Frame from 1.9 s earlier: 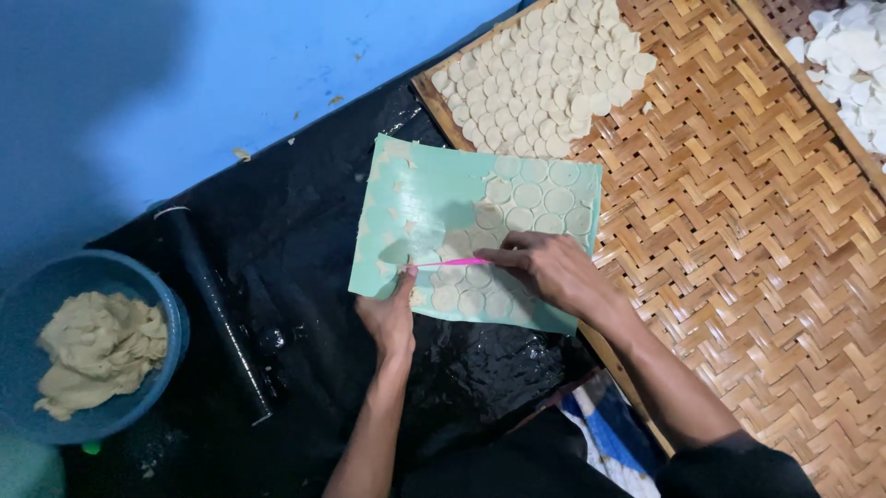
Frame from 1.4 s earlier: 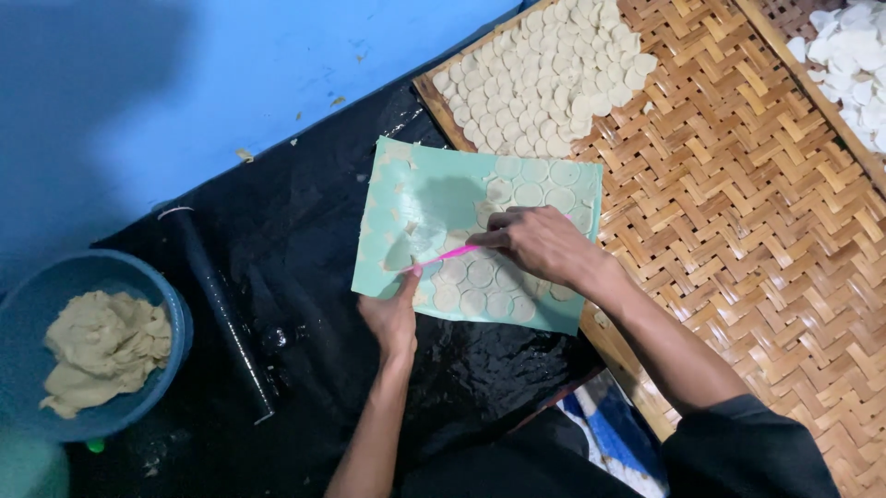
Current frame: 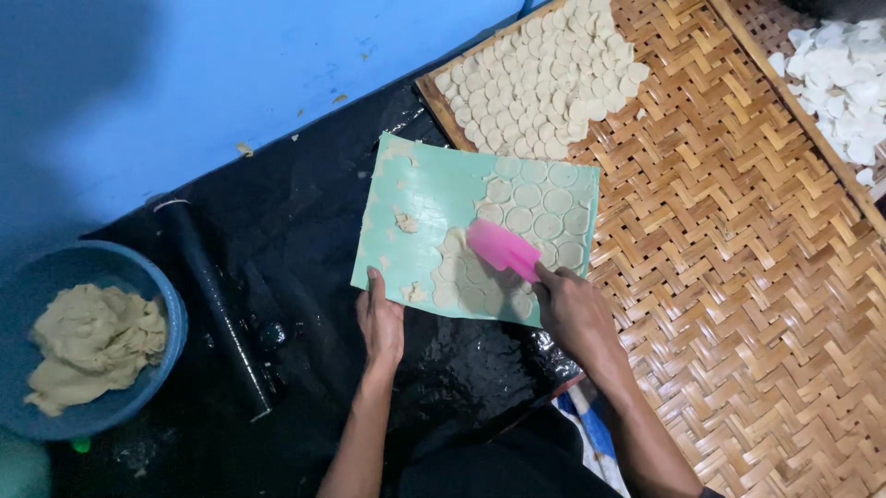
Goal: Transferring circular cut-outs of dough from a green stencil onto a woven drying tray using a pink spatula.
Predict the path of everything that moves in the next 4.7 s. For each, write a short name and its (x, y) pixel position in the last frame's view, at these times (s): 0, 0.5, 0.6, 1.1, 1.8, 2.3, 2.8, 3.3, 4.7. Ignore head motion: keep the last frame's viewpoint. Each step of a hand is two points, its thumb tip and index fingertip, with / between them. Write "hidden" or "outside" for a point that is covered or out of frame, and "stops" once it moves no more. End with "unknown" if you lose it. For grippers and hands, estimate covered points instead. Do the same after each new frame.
green plastic stencil sheet: (476, 230) (477, 229) (477, 228) (475, 237) (476, 238) (479, 238) (435, 177) (480, 184) (434, 257)
pink spatula: (508, 250) (495, 250) (495, 245) (659, 115) (677, 74) (631, 170) (541, 240) (624, 194) (560, 248)
round dough cut-out: (454, 241) (453, 233) (453, 226) (645, 78) (656, 56) stops
left hand: (371, 271)/(385, 259) (369, 268)/(381, 262) (371, 268)/(383, 258) (373, 271)/(384, 258) (379, 273)/(385, 266) (375, 275)/(396, 257) (366, 278)/(379, 240) (404, 301)/(406, 267) (397, 302)/(397, 284)
right hand: (535, 287)/(531, 268) (529, 282)/(525, 269) (529, 279)/(525, 267) (663, 152)/(669, 147) (693, 118)/(693, 90) (602, 218)/(609, 219) (499, 283)/(486, 270) (560, 246)/(555, 239) (578, 296)/(582, 275)

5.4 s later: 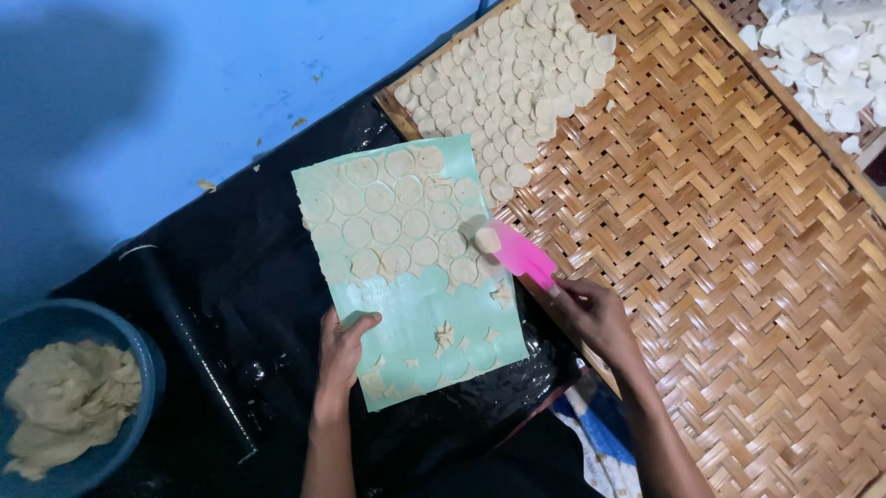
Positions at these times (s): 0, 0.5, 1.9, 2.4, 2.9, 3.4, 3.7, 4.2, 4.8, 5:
pink spatula: (523, 256) (568, 185) (567, 185) (522, 223) (526, 227) (526, 219) (526, 217) (523, 217) (511, 231) (508, 230)
round dough cut-out: (487, 239) (536, 160) (518, 175) stops
right hand: (554, 293)/(554, 282) (584, 225)/(591, 211) (584, 233)/(587, 206) (550, 262)/(558, 240) (549, 267)/(558, 246) (547, 265)/(550, 243) (550, 262)/(554, 241) (546, 262)/(549, 243) (537, 268)/(542, 254) (537, 272)/(538, 261)

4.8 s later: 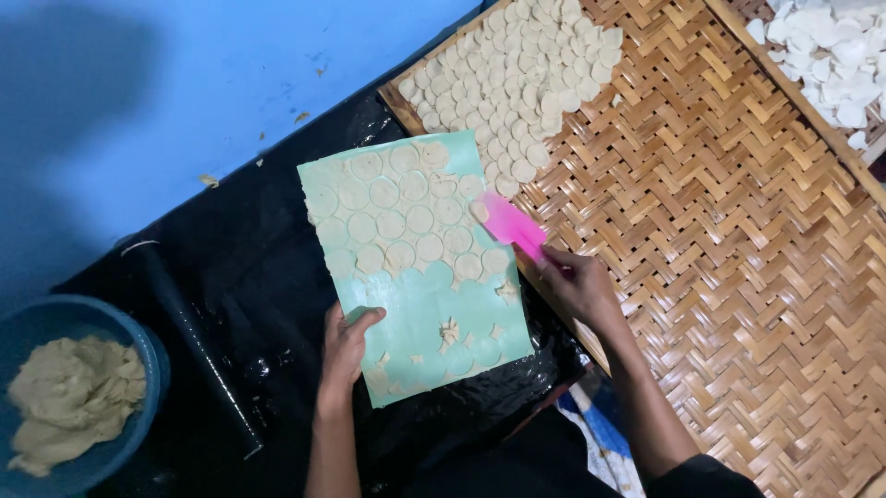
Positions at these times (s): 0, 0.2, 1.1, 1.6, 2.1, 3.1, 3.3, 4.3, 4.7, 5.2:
pink spatula: (515, 227) (512, 226) (577, 172) (587, 164) (534, 265) (528, 285) (509, 312) (535, 276) (548, 262) (535, 275)
round dough cut-out: (479, 212) (482, 208) (552, 150) stops
right hand: (541, 264)/(546, 251) (541, 268)/(542, 257) (590, 218)/(601, 206) (592, 225)/(602, 194) (564, 305)/(568, 286) (567, 330)/(563, 308) (568, 345)/(553, 321) (570, 312)/(571, 298) (580, 298)/(583, 283) (574, 311)/(570, 297)

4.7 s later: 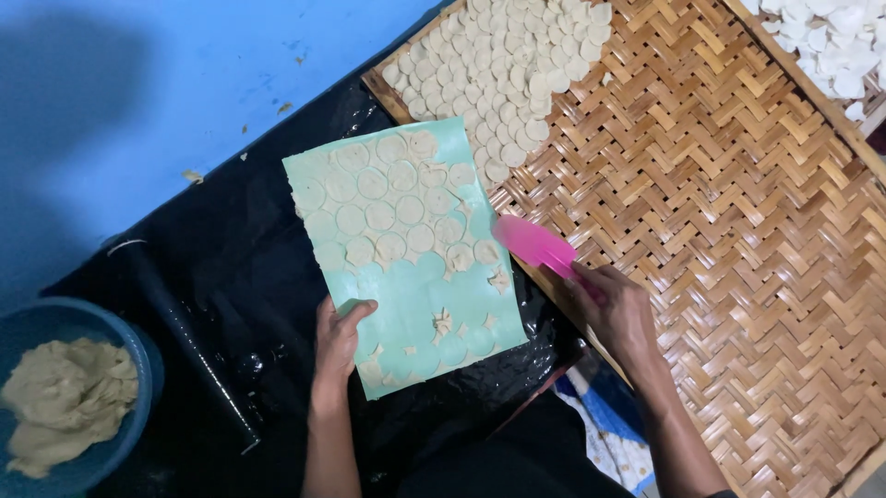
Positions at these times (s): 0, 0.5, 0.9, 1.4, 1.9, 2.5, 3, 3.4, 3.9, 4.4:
pink spatula: (539, 246) (526, 261) (577, 184) (589, 141) (496, 256) (499, 272) (464, 312) (518, 266) (504, 269) (528, 255)
round dough cut-out: (486, 252) (482, 252) (546, 152) (550, 119) stops
round dough cut-out: (460, 257) (460, 257) (460, 257) (460, 257) (460, 257) (458, 255) (461, 255) (461, 255) (459, 256) (486, 235)
right hand: (571, 282)/(574, 267) (566, 295)/(561, 281) (590, 230)/(590, 220) (599, 186)/(610, 170) (535, 291)/(537, 272) (534, 309)/(535, 292) (528, 337)/(502, 313) (545, 307)/(550, 288) (536, 305)/(539, 288) (557, 297)/(559, 278)

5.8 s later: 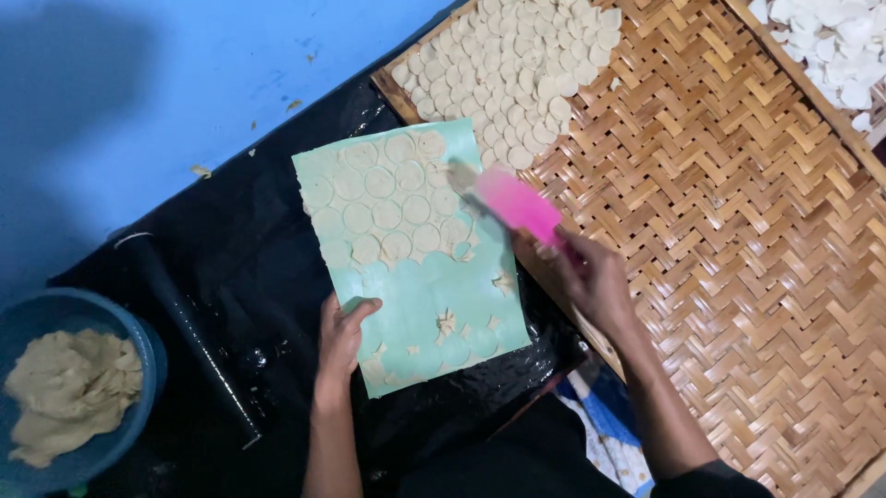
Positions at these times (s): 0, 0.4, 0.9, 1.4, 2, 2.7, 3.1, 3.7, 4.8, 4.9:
pink spatula: (523, 208) (516, 239) (508, 265) (492, 255) (501, 275) (487, 262) (515, 244) (497, 247) (592, 152) (603, 133)
round dough cut-out: (454, 231) (454, 231) (454, 231) (454, 231) (454, 231) (454, 231) (454, 231) (458, 234) (559, 126) (570, 107)
right hand: (561, 255)/(559, 231) (545, 282)/(550, 261) (549, 300)/(547, 281) (531, 293)/(532, 274) (551, 311)/(542, 287) (529, 295)/(522, 271) (547, 286)/(549, 262) (528, 289)/(529, 270) (608, 200)/(611, 189) (615, 179)/(620, 168)

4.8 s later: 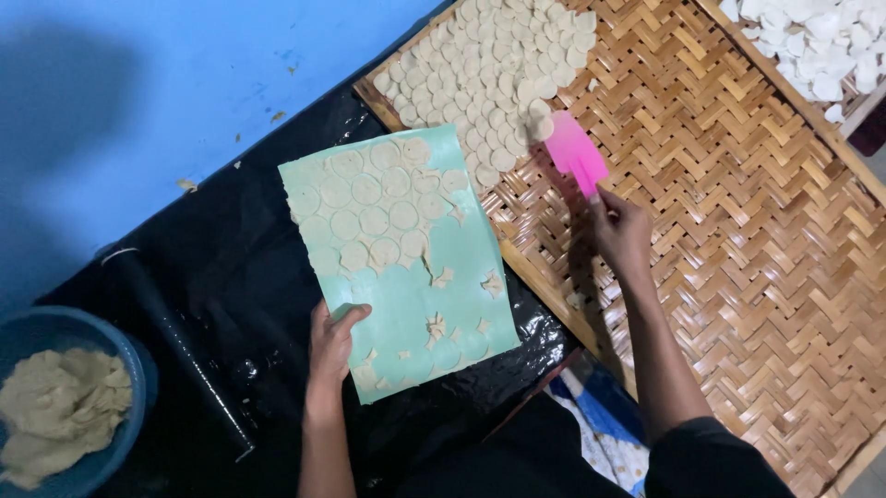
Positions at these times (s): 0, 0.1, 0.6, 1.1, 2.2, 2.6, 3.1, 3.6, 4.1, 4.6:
pink spatula: (576, 152) (586, 132) (582, 120) (496, 204) (509, 235) (474, 249) (466, 246) (461, 250) (465, 251) (468, 262)
round dough cut-out: (541, 127) (551, 109) (553, 97) stops
right hand: (593, 198)/(597, 187) (600, 177)/(604, 166) (608, 166)/(609, 140) (538, 249)/(533, 224) (549, 278)/(549, 251) (509, 293)/(506, 268) (504, 283)/(499, 261) (497, 288)/(496, 269) (499, 286)/(498, 268) (506, 298)/(496, 287)

